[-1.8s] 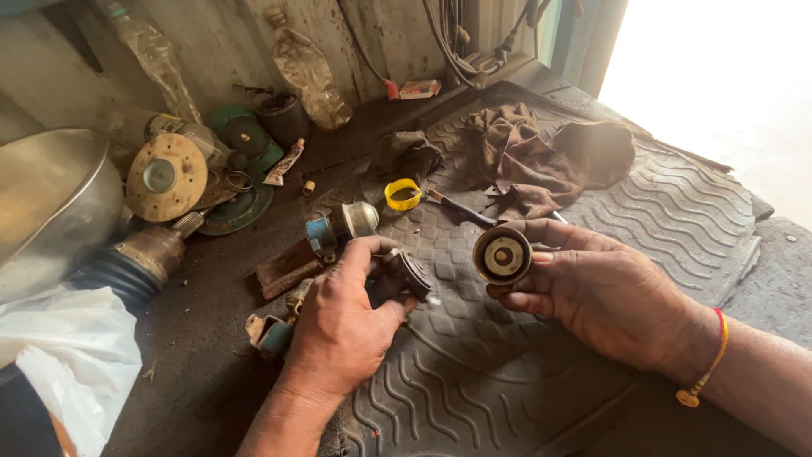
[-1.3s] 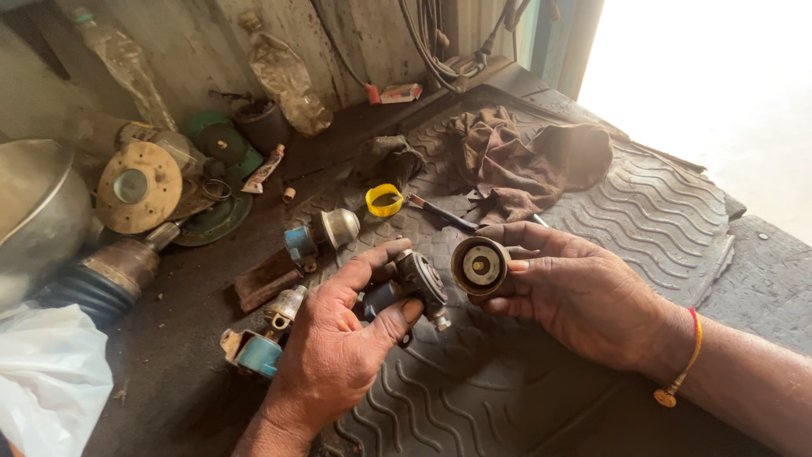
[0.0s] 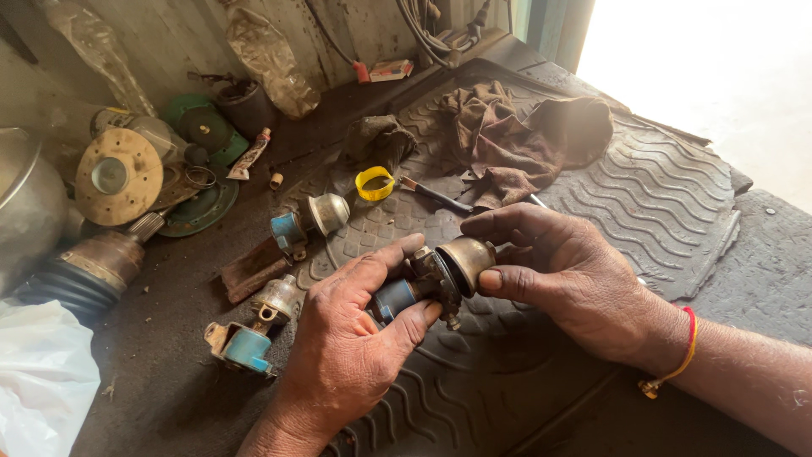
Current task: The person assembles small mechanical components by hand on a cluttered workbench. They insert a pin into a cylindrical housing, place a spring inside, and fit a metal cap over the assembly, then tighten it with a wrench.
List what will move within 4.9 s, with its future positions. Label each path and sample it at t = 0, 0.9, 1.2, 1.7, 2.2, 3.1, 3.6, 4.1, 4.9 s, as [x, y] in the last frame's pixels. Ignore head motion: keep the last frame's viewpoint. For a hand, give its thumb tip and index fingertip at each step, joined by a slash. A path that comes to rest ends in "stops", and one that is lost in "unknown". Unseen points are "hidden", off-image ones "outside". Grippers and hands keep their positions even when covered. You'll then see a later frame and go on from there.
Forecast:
blue cylindrical valve housing: [414, 288] [416, 289] [418, 296] [419, 298] [424, 302] [411, 293] [416, 294] [402, 283] [380, 288]
domed metal cap: [468, 264] [468, 263] [465, 273] [468, 280] [467, 284] [461, 280] [468, 282] [452, 273] [430, 279]
left hand: [435, 306]/[421, 239] [436, 301]/[426, 248] [445, 308]/[432, 249] [448, 314]/[431, 251] [478, 335]/[441, 249] [467, 324]/[441, 256] [471, 327]/[445, 256] [446, 308]/[434, 250] [423, 317]/[415, 254]
right hand: [483, 280]/[461, 231] [485, 282]/[462, 232] [481, 290]/[458, 247] [486, 300]/[468, 257] [481, 300]/[463, 264] [483, 266]/[497, 270] [488, 250]/[511, 266] [486, 273]/[485, 251] [465, 272]/[469, 248]

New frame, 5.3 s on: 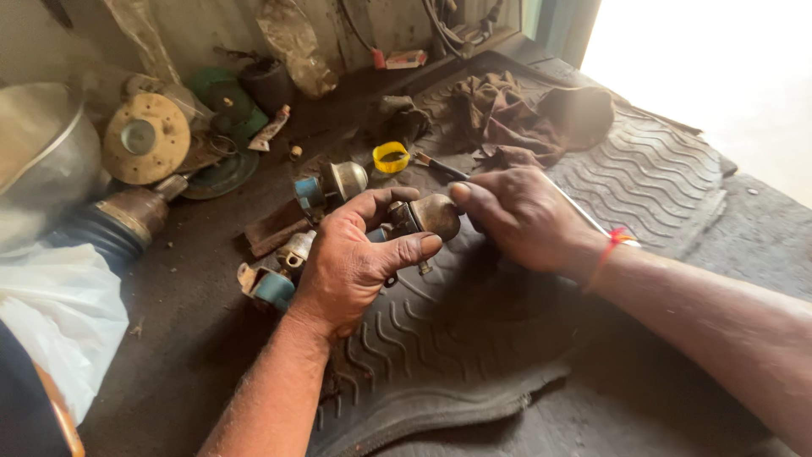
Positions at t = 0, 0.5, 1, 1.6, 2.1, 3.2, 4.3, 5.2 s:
blue cylindrical valve housing: [396, 223] [402, 229] [400, 223] [401, 223] [408, 244] [412, 247] [405, 251] [416, 223]
left hand: [428, 238]/[419, 196] [441, 245]/[427, 201] [436, 240]/[427, 197] [443, 247]/[430, 202] [408, 196]/[440, 209] [427, 224]/[439, 215] [422, 215]/[434, 217] [459, 250]/[416, 156]
right hand: [463, 190]/[479, 214] [466, 208]/[485, 212] [472, 213]/[472, 200] [468, 199]/[460, 175] [455, 216]/[454, 200] [475, 215]/[479, 215] [467, 206]/[475, 199] [456, 237]/[445, 186]

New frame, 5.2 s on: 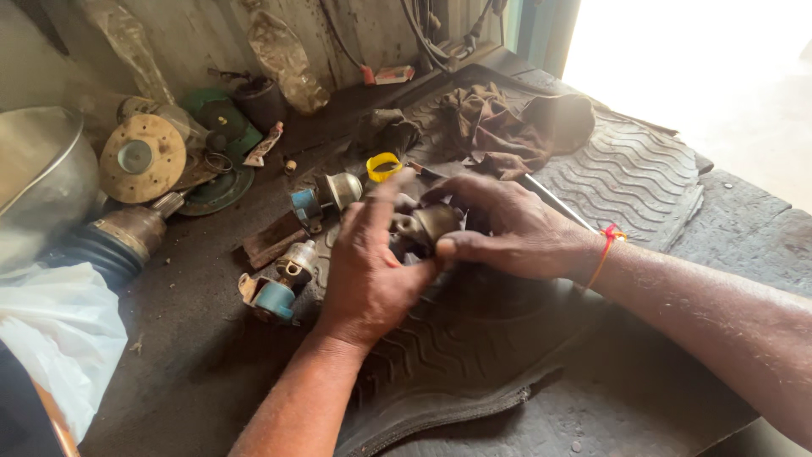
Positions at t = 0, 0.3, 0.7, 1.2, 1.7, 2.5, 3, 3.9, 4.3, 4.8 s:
blue cylindrical valve housing: [403, 234] [404, 238] [394, 236] [392, 232] [392, 233] [398, 241] [372, 223] [382, 242] hidden hidden
domed metal cap: [438, 225] [446, 222] [443, 225] [447, 224] [446, 225] [429, 233] [400, 215] [405, 232] [412, 239] [433, 254]
steel wrench: [558, 206] [558, 206] [558, 206] [558, 206] [558, 206] [558, 206] [558, 206] [527, 163] [512, 186] [500, 188]
left hand: [446, 258]/[402, 171] [390, 216]/[380, 173] [403, 211]/[411, 214] [415, 218]/[412, 213] [425, 228]/[413, 204] [454, 262]/[417, 212] [442, 239]/[401, 203] [451, 246]/[406, 220] [441, 246]/[417, 227] [451, 262]/[437, 238]
right hand: [442, 246]/[430, 198] [446, 252]/[434, 196] [443, 263]/[436, 197] [449, 255]/[446, 197] [447, 254]/[430, 198] [452, 231]/[456, 214] [519, 107]/[504, 112] [537, 179]/[522, 161] [457, 203]/[492, 194] [458, 238]/[486, 210]

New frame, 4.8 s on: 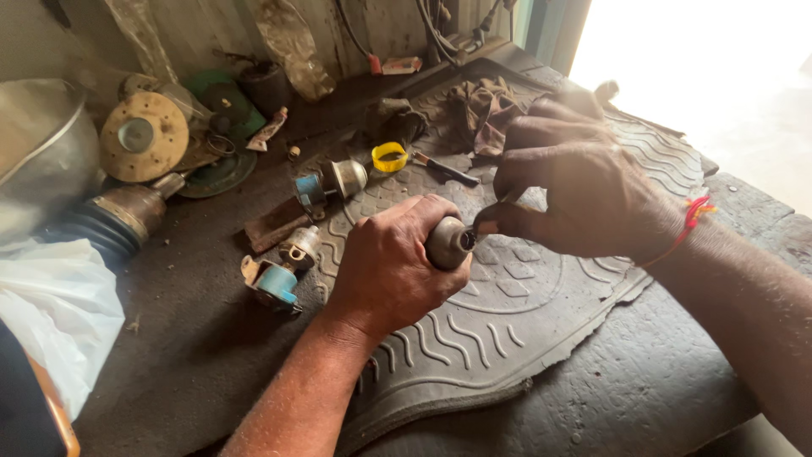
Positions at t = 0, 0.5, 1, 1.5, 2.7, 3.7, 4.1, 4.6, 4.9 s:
domed metal cap: [448, 242] [430, 220] [440, 231] [453, 245] [459, 255] [437, 233] [448, 243] [448, 244] [455, 241]
steel wrench: [533, 171] [526, 206] [538, 187] [528, 163] [537, 158] [520, 214] [516, 219] [510, 220] [510, 215]
left hand: [467, 251]/[453, 226] [455, 222]/[427, 205] [460, 233]/[441, 210] [468, 248]/[455, 216] [472, 257]/[464, 230] [460, 233]/[438, 206] [472, 239]/[446, 212] [474, 269]/[459, 219] [484, 266]/[460, 219]
right hand: [477, 226]/[505, 198] [466, 192]/[468, 201] [484, 205]/[485, 217] [467, 244]/[477, 230] [474, 265]/[496, 236] [453, 219]/[472, 222] [461, 240]/[491, 239] [460, 248]/[481, 238] [471, 247]/[481, 233]

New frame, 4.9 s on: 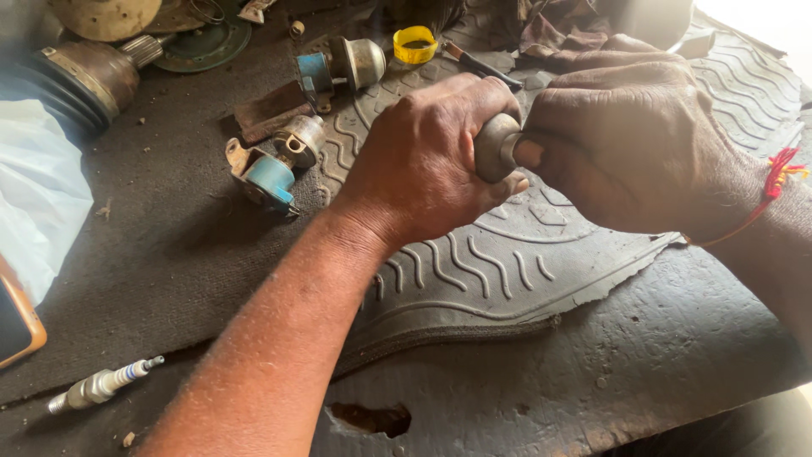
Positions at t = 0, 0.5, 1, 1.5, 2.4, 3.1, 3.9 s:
domed metal cap: [497, 147] [503, 140] [507, 150] [497, 141] [498, 134] [503, 121] [500, 128]
steel wrench: [609, 95] [609, 85] [560, 85] [595, 56] [612, 86] [643, 98] outside
left hand: [527, 182]/[509, 118] [505, 159]/[509, 113] [518, 153]/[513, 128] [521, 157]/[517, 104] [517, 143]/[502, 98] [529, 126]/[506, 87] [519, 138]/[501, 108]
right hand: [522, 152]/[538, 135] [538, 147]/[561, 132] [543, 158]/[556, 129] [554, 133]/[552, 71] [534, 143]/[579, 100] [550, 108]/[564, 121] [531, 125]/[557, 119]

